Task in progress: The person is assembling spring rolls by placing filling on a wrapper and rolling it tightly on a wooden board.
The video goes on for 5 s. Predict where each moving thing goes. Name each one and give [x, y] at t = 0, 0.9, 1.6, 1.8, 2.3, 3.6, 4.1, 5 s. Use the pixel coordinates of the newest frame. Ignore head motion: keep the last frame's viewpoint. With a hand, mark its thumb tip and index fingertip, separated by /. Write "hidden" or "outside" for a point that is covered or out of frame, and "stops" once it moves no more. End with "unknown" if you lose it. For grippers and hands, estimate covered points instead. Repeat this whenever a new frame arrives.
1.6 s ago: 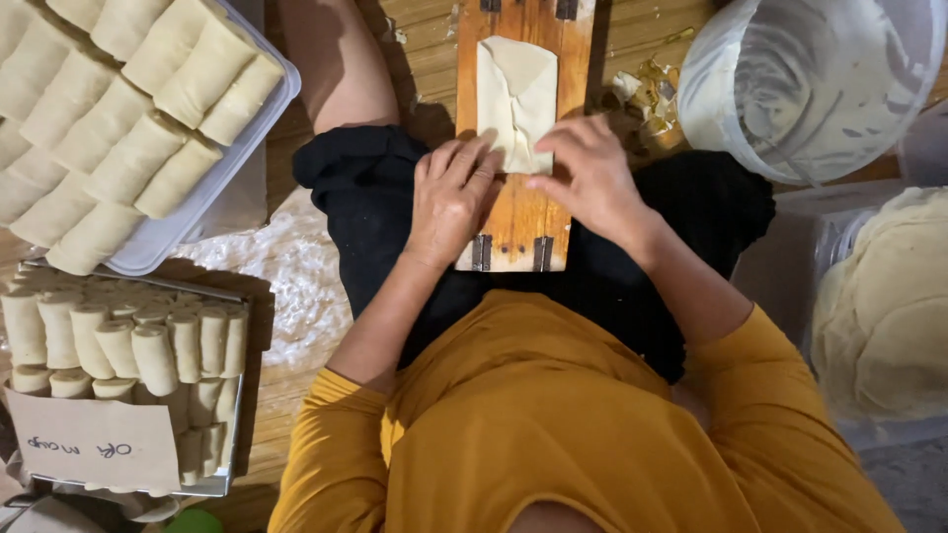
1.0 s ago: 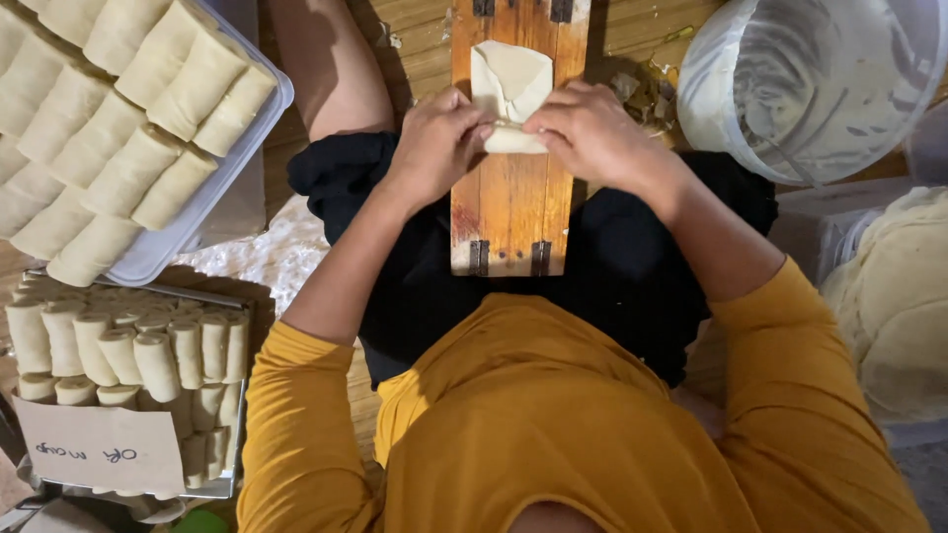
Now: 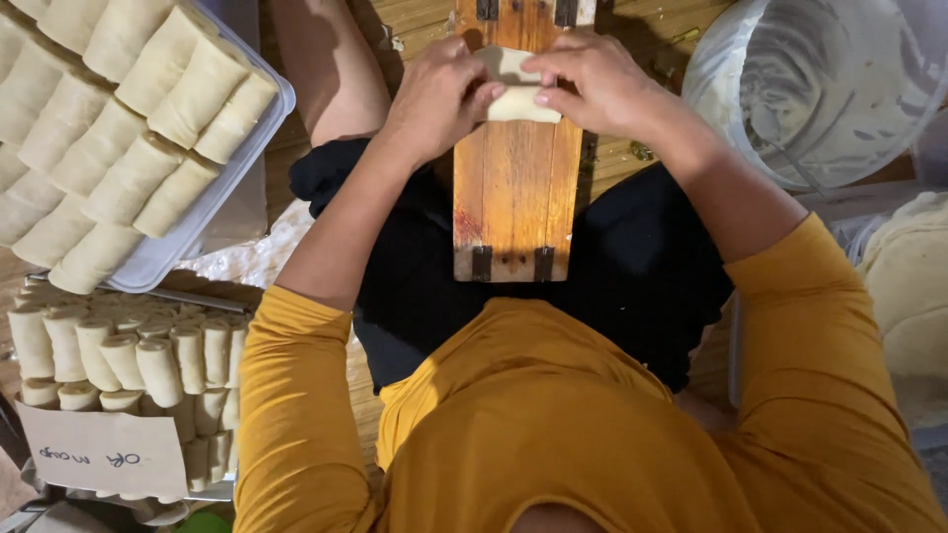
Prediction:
pale spring roll: [517, 99] [520, 48] [516, 82] [510, 118] [504, 111] [425, 213] [69, 194] outside
left hand: [498, 89]/[479, 89] [490, 11]/outside [495, 67]/[494, 63] [491, 113]/[472, 102] [494, 145]/[462, 70] [341, 290]/[328, 259] outside outside
right hand: [547, 95]/[531, 69] [550, 12]/[539, 22] [545, 82]/[536, 66] [530, 127]/[543, 107] [504, 178]/[534, 89] [340, 314]/[330, 285] outside outside

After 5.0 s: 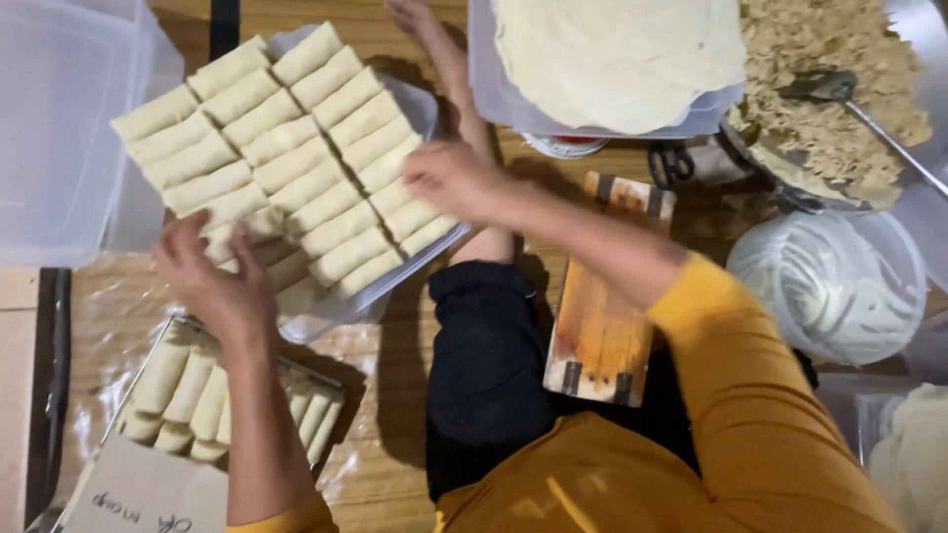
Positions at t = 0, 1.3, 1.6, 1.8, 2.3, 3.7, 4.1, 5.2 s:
thin round spring roll wrapper: [630, 52] [627, 28] [630, 27] [633, 24] hidden [657, 481] [684, 450] [763, 394]
left hand: [235, 237]/[208, 219] [572, 256]/[578, 250] [572, 253]/[581, 245] [572, 255]/[579, 246] [553, 139]/[554, 111] [611, 421]/[603, 418] [608, 422]/[606, 408] [648, 343]/[669, 328]
right hand: [417, 188]/[416, 188] outside outside outside unknown

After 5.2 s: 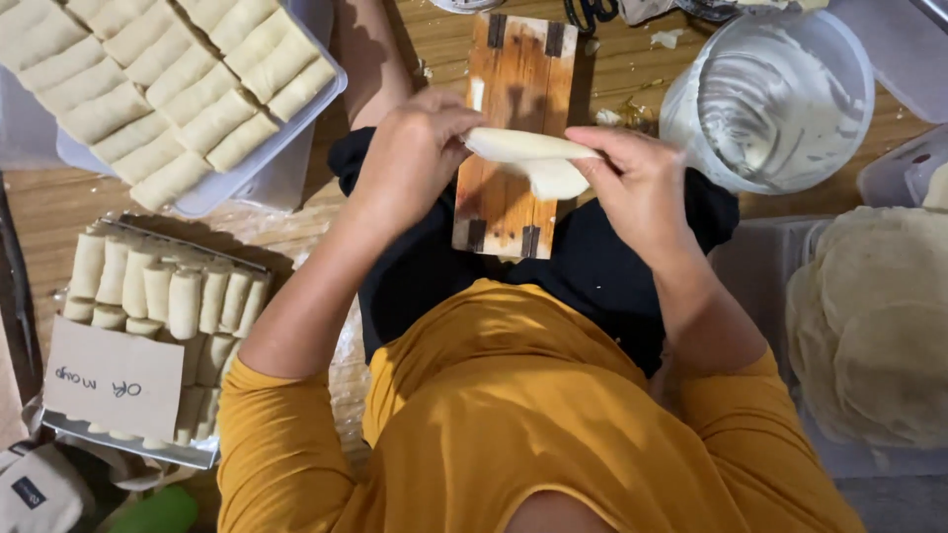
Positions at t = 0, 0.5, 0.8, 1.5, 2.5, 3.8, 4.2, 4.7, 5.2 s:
thin round spring roll wrapper: [533, 154] [542, 39] [512, 115] [501, 157] [486, 156] [496, 162] [510, 161] [519, 150] [519, 150]
left hand: [461, 141]/[478, 120] [486, 50]/[509, 31] [481, 149]/[488, 136] [452, 158]/[449, 124] [445, 43]/[461, 54] [456, 116]/[448, 120] [459, 117]/[465, 121] [461, 103]/[474, 89] [466, 103]/[478, 86]
right hand: [575, 158]/[573, 133] [581, 58]/[576, 45] [553, 156]/[538, 145] [536, 167]/[526, 155] [454, 97]/[467, 57] [502, 101]/[502, 88] [515, 109]/[512, 100] outside [757, 10]/[758, 12]

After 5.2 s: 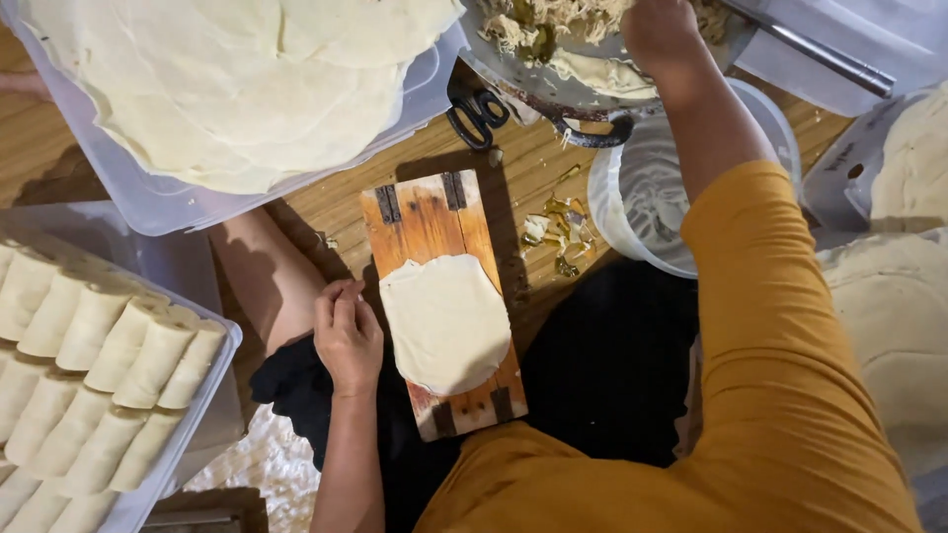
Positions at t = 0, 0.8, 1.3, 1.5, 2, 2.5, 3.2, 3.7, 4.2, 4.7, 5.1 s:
clump of shredded filling: hidden hidden [490, 209] [419, 336] [422, 360] [434, 364] [431, 373] [435, 374] [438, 369] [426, 365] [431, 377]
left hand: [353, 304]/[357, 286] [352, 312]/[355, 293] [342, 341]/[342, 327] [357, 365]/[355, 353] [422, 367]/[413, 354] [429, 370]/[419, 362] [421, 383]/[414, 369] [423, 383]/[416, 364] [431, 378]/[419, 369] [424, 374]/[416, 375] [411, 378]/[410, 376]
right hand: [621, 44]/[623, 42] [643, 40]/[646, 45] [518, 219]/[501, 199] [439, 330]/[423, 334] [434, 356]/[425, 346] [457, 343]/[441, 343] [607, 157]/[614, 150] [515, 224]/[509, 218] [483, 287]/[479, 298] [443, 353]/[442, 356] [449, 354]/[439, 354]

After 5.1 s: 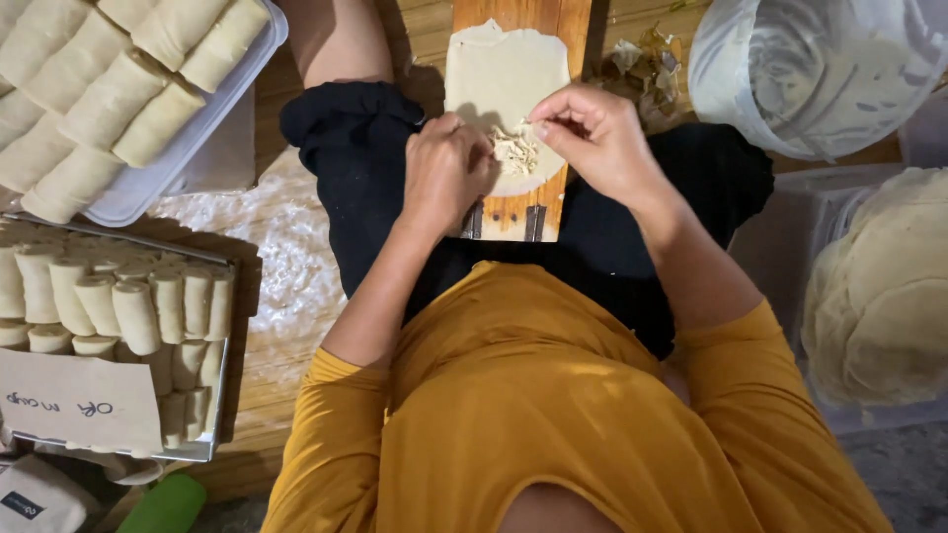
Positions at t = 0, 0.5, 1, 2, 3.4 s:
clump of shredded filling: [512, 150] [513, 153] [504, 150] [503, 156] [550, 170]
left hand: [480, 157]/[481, 154] [487, 166]/[496, 152] [496, 151]/[486, 157] [468, 170]/[476, 129] [550, 146]/[561, 128]
right hand: [539, 132]/[531, 125] [604, 92]/[596, 76] [516, 156]/[512, 148] [519, 176]/[510, 130] [812, 117]/[820, 118]

